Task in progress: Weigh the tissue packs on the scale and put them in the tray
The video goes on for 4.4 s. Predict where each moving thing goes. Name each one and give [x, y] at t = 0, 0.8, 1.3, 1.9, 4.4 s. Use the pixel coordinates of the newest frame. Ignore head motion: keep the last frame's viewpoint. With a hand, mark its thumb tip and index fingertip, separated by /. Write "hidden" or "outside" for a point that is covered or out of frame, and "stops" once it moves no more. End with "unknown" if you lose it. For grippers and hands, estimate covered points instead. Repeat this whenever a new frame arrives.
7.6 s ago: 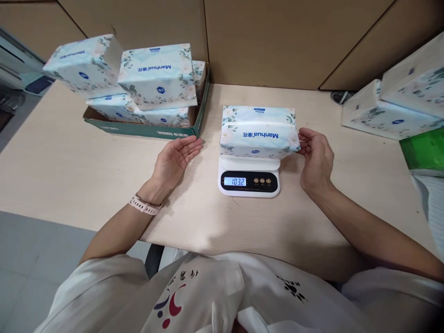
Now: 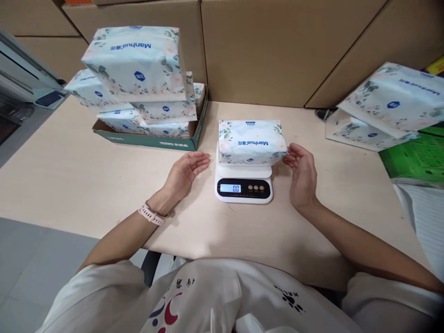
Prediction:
white floral tissue pack: [394, 96] [394, 96] [394, 96] [394, 96] [352, 83]
left hand: [201, 158]/[202, 155] [196, 166]/[199, 156] [197, 162]/[199, 156] [198, 161]/[199, 156] [308, 81]/[332, 93]
right hand: [301, 154]/[288, 146] [297, 150]/[286, 156] [292, 152]/[284, 159] [287, 155]/[281, 158] [355, 118]/[334, 106]

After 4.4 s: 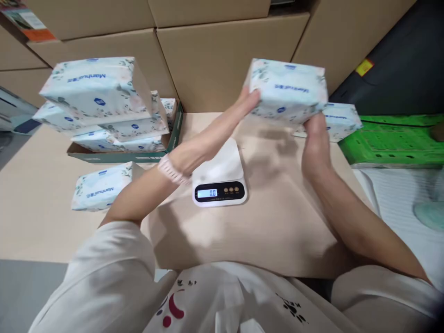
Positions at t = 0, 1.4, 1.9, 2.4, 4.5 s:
white floral tissue pack: [287, 92] [219, 150] [219, 150] [131, 156] [98, 155]
white floral tissue pack: [338, 121] [338, 121] [338, 121] [338, 121] [291, 112]
left hand: [250, 94]/[275, 101] [171, 170]/[178, 168] [176, 164]/[183, 153] [117, 177]/[120, 156] [255, 116]/[265, 119]
right hand: [298, 120]/[286, 109] [269, 157]/[254, 154] [252, 158]/[247, 144] [158, 194]/[159, 147] [341, 109]/[319, 112]

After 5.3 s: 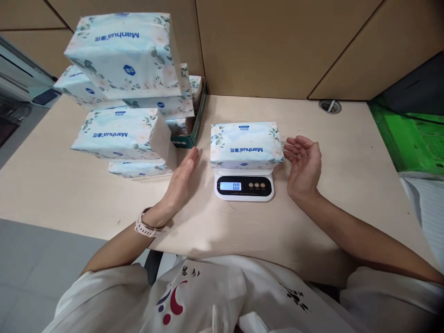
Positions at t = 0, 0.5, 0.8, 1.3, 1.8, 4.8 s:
white floral tissue pack: [123, 55] [123, 55] [123, 55] [123, 55] [123, 55] [256, 132]
left hand: [194, 154]/[199, 144] [191, 155]/[200, 149] [192, 155]/[200, 150] [193, 156]/[201, 152] [199, 159]/[203, 156] [240, 123]/[238, 129]
right hand: [312, 141]/[293, 141] [309, 142]/[291, 141] [309, 141]/[290, 142] [306, 143]/[288, 142] [305, 144]/[285, 143] [294, 106]/[272, 100]

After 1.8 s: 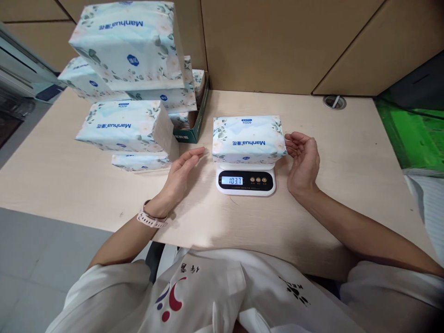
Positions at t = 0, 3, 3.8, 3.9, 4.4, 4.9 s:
white floral tissue pack: [128, 44] [258, 123] [255, 137] stops
left hand: [201, 153]/[204, 150] [243, 113]/[241, 119] [202, 145]/[207, 134] [199, 145]/[206, 135] [195, 144]/[208, 139] [196, 142]/[211, 139]
right hand: [307, 139]/[288, 138] [298, 96]/[276, 91] [302, 136]/[289, 134] [300, 138]/[287, 135] [294, 142]/[283, 138] [293, 142]/[281, 140]

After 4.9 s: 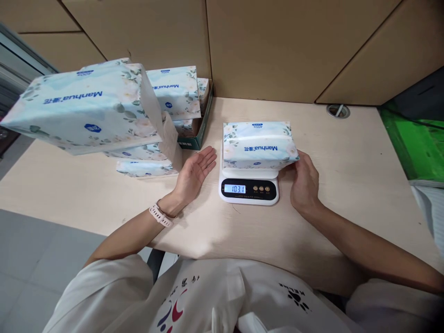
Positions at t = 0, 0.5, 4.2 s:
white floral tissue pack: [259, 145] [263, 142] [385, 133]
white floral tissue pack: [83, 109] [83, 109] [261, 144]
left hand: [200, 149]/[214, 147] [210, 148]/[220, 141] unknown
right hand: [296, 152]/[284, 149] [303, 150]/[288, 145] [308, 147]/[292, 130]

